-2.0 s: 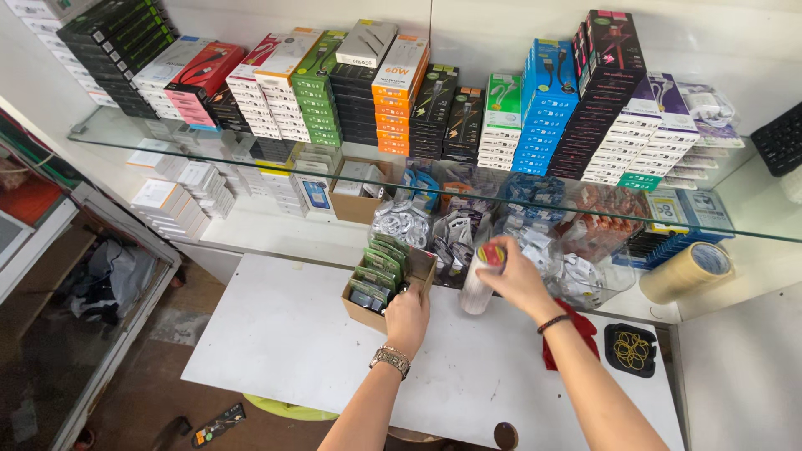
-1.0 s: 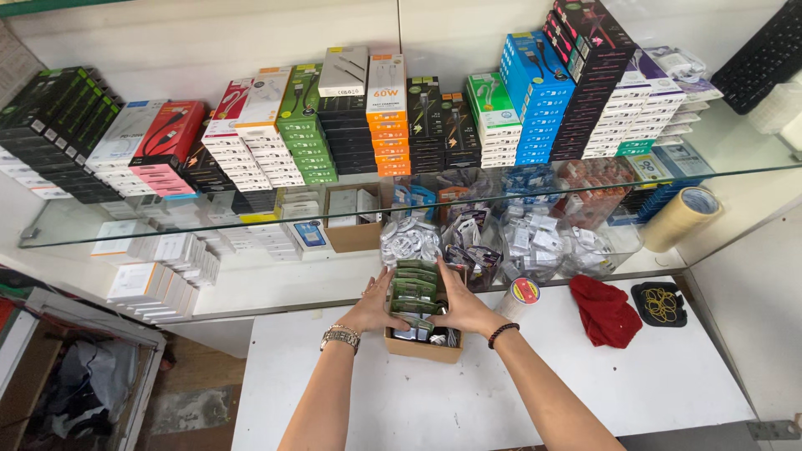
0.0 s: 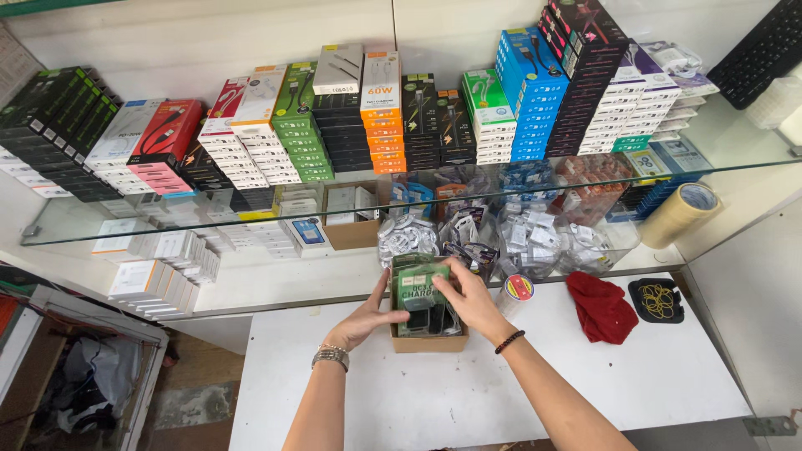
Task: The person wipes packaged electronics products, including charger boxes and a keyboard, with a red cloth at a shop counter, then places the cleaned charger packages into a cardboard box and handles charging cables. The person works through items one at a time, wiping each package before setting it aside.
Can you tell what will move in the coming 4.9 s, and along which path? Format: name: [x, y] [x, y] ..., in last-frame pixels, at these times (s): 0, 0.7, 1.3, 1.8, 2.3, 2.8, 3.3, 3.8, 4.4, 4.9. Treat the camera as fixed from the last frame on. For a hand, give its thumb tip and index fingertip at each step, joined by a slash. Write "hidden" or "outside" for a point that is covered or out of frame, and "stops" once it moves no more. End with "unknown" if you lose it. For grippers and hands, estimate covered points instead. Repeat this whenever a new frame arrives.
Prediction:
open brown cardboard box: [429, 313] [423, 309] [423, 309] [423, 309] [423, 309] [423, 309] [385, 339] [391, 336] stops
green car charger package: hidden [421, 299] [435, 295] [428, 308] [478, 297] [533, 341] [466, 346] [452, 346] [451, 369] [451, 369]
green wall charger package: [421, 288] [551, 255] [541, 317] stops
bundle of black and white cables: [445, 321] [445, 321] [445, 321] [445, 321] [443, 314] [441, 308] [400, 348] [408, 350] [412, 344] [393, 335]
left hand: [408, 316]/[387, 270] [568, 285]/[516, 224] [420, 315]/[419, 259] [415, 293]/[417, 280] [459, 259]/[454, 236] [466, 333]/[447, 319] [415, 330]/[392, 344] [421, 315]/[421, 328] [435, 342]/[420, 335] [398, 325]/[389, 331]
right hand: [435, 277]/[437, 270] [568, 255]/[554, 235] [529, 306]/[554, 299] [469, 271]/[464, 253] [463, 313]/[478, 250] [534, 336]/[518, 322] [455, 336]/[465, 313] [446, 319]/[469, 287] [415, 328]/[425, 308] [418, 323]/[420, 312]

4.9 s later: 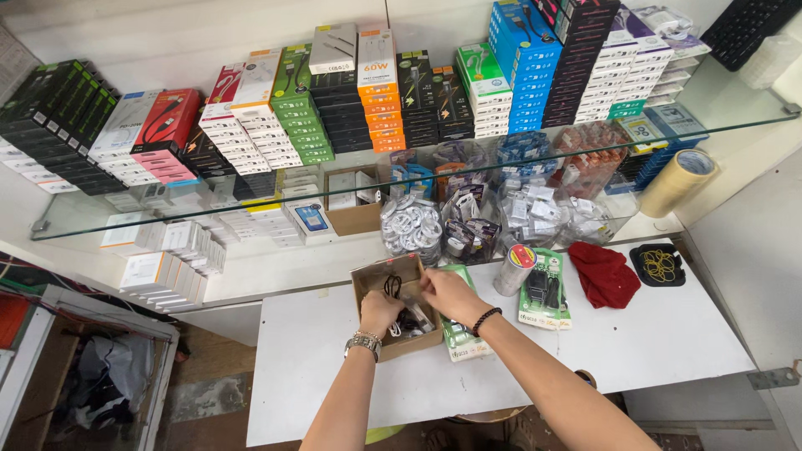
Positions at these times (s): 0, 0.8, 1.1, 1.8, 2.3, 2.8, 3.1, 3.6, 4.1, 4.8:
red cloth: [604, 274] [604, 274] [604, 274] [604, 274] [604, 274] [604, 274] [604, 274] [598, 271] [583, 228] [579, 225]
green car charger package: [461, 319] [461, 319] [461, 319] [461, 319] [466, 347] [579, 301] [590, 285] [600, 256] [611, 252] [611, 264]
bundle of black and white cables: [400, 309] [444, 284] [491, 303] [490, 325] [498, 349] stops
coiled white cable in clear bag: [420, 319] [468, 287] [518, 320] [516, 326] stops
folded white cable: hidden hidden hidden hidden [404, 288] [502, 310] [507, 311] [514, 312] [521, 313] [521, 313]
left hand: [404, 300]/[395, 306] [445, 272]/[440, 271] [501, 294]/[496, 293] [423, 335]/[425, 328] [409, 283]/[407, 285] [514, 291]/[504, 305] [537, 271]/[543, 278] [486, 232]/[535, 241] [529, 222]/[547, 220] [542, 220]/[558, 216]
right hand: [424, 295]/[424, 286] [457, 302]/[452, 262] [502, 323]/[502, 288] [476, 303]/[483, 290] [467, 312]/[470, 306] [569, 263]/[563, 256] [556, 247]/[552, 242] [596, 304]/[594, 277] [573, 254]/[586, 225] [596, 242]/[593, 226]

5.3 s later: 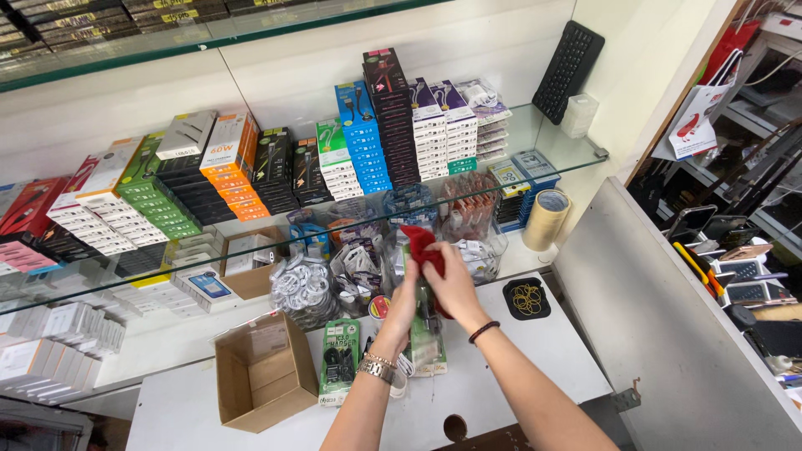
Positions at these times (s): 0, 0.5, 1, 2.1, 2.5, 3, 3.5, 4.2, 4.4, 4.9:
red cloth: [425, 257] [400, 258] [448, 301] [477, 332] [477, 332] [477, 332] [477, 332] [475, 319] [432, 278] [440, 265]
green car charger package: [419, 291] [380, 274] [378, 291] [247, 339] stops
green wall charger package: [427, 346] [427, 346] [427, 346] [427, 346] [427, 346] [427, 346] [420, 331] [426, 313] [422, 312] [420, 289]
left hand: [411, 263]/[423, 268] [365, 257]/[389, 254] [340, 269]/[378, 261] [223, 335]/[225, 316] [263, 306]/[259, 272] [337, 298]/[337, 271] [410, 329]/[404, 342] [433, 319]/[424, 302] [440, 316]/[431, 299] [436, 311]/[431, 293]
right hand: [423, 269]/[427, 254] [410, 284]/[412, 264] [448, 315]/[446, 301] [242, 329]/[249, 309] [244, 318]/[249, 292] [400, 267]/[400, 270] [408, 333]/[425, 326] [463, 313]/[472, 297] [433, 285]/[447, 258] [439, 264]/[449, 247]

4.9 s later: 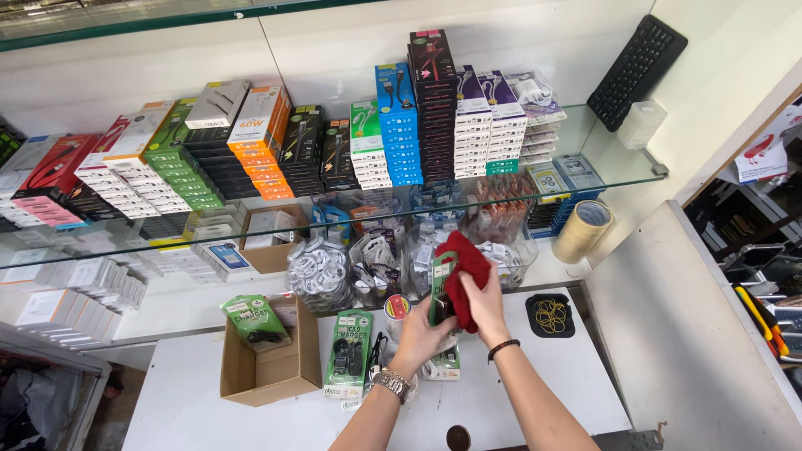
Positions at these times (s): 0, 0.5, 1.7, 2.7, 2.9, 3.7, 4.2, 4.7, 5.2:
red cloth: [465, 273] [447, 273] [464, 310] [438, 347] [438, 347] [477, 345] [478, 346] [491, 327] [493, 303]
green wall charger package: [441, 294] [422, 291] [378, 266] [261, 333] [253, 323] stops
green wall charger package: [441, 360] [441, 360] [441, 360] [441, 360] [441, 360] [436, 325] [453, 320] [461, 326] [460, 323]
left hand: [455, 321]/[452, 301] [419, 285]/[425, 281] [372, 249]/[350, 254] [231, 326]/[233, 315] [232, 318]/[219, 298] [451, 331]/[433, 311] [459, 325]/[422, 294] [468, 334]/[465, 312] [464, 337]/[461, 307]
right hand: [464, 272]/[477, 255] [441, 284]/[460, 260] [462, 308]/[472, 300] [257, 322]/[265, 305] [249, 314]/[255, 287] [437, 343]/[473, 305] [468, 343]/[476, 321] [493, 310]/[496, 300] [488, 282]/[482, 275]

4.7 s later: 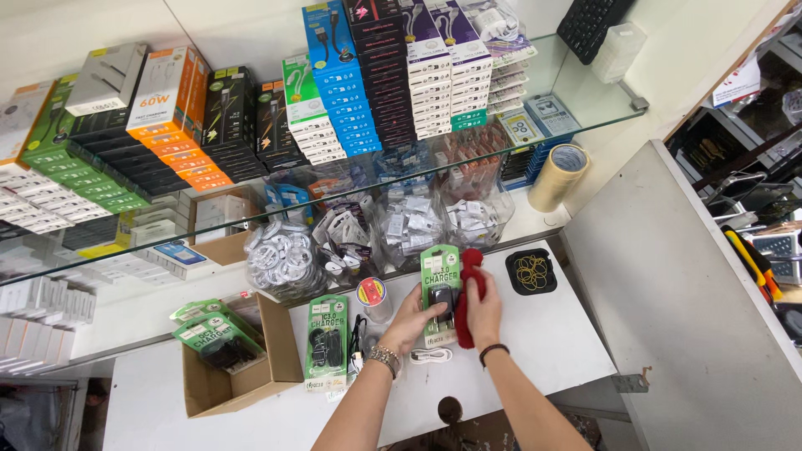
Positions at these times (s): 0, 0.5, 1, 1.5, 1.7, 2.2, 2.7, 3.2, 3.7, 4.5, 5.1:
red cloth: [470, 294] [469, 272] [455, 294] [393, 272] [435, 282] [419, 312] [419, 312] [419, 312] [436, 299] [408, 261] [411, 264]
green wall charger package: [440, 294] [437, 294] [415, 269] [360, 258] [343, 274] [225, 316] [216, 343] stops
green wall charger package: [327, 342] [327, 342] [327, 342] [327, 342] [327, 342] [327, 342] [327, 342] [328, 336] [330, 322] [370, 296] [393, 284]
left hand: [446, 304]/[442, 280] [442, 310]/[437, 278] [414, 257]/[392, 239] [368, 257]/[352, 247] [327, 272]/[314, 257] [222, 334]/[212, 307] [178, 348]/[163, 335] [330, 319]/[303, 291] [342, 331]/[312, 311] [374, 295]/[369, 278] [390, 279]/[359, 258]
right hand: [471, 276]/[473, 264] [463, 248]/[456, 240] [449, 263]/[424, 271] [398, 275]/[406, 250] [435, 274]/[443, 256] [240, 296]/[236, 275] [225, 328]/[218, 310] [397, 236]/[408, 218] [431, 312]/[433, 282] [400, 248]/[407, 232] [425, 240]/[402, 239]

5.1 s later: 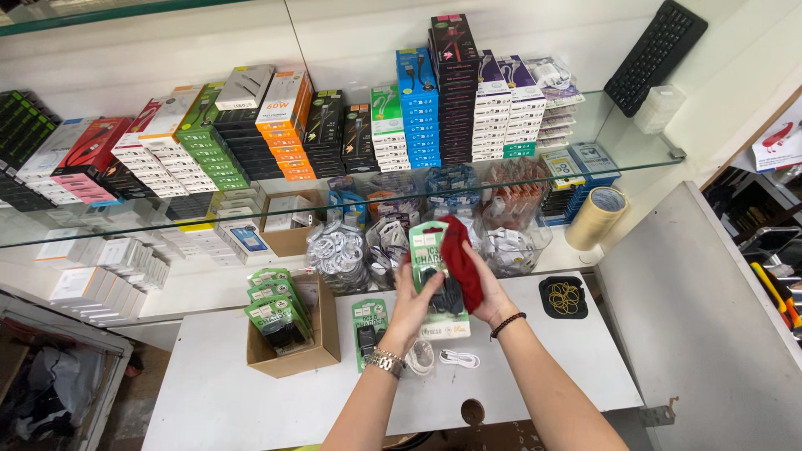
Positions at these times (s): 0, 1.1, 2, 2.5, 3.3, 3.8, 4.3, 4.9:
red cloth: [460, 261] [482, 293] [462, 304] [462, 304] [475, 290] [396, 284] [420, 259] [421, 284]
green wall charger package: [439, 281] [379, 263] [277, 328] stops
green wall charger package: [370, 332] [370, 332] [370, 332] [370, 332] [358, 299] [375, 273] [401, 287] [383, 271]
left hand: [439, 273]/[412, 255] [376, 258]/[369, 244] [265, 310]/[263, 306] [364, 287]/[357, 271] [372, 299]/[352, 289] [371, 276]/[397, 269] [424, 298]/[418, 285] [388, 256]/[383, 247]
right hand: [472, 245]/[450, 244] [472, 288]/[495, 272] [285, 316]/[284, 301] [381, 226]/[388, 214] [478, 286]/[491, 272] [400, 283]/[410, 261] [413, 255]/[422, 237] [421, 282]/[414, 268]

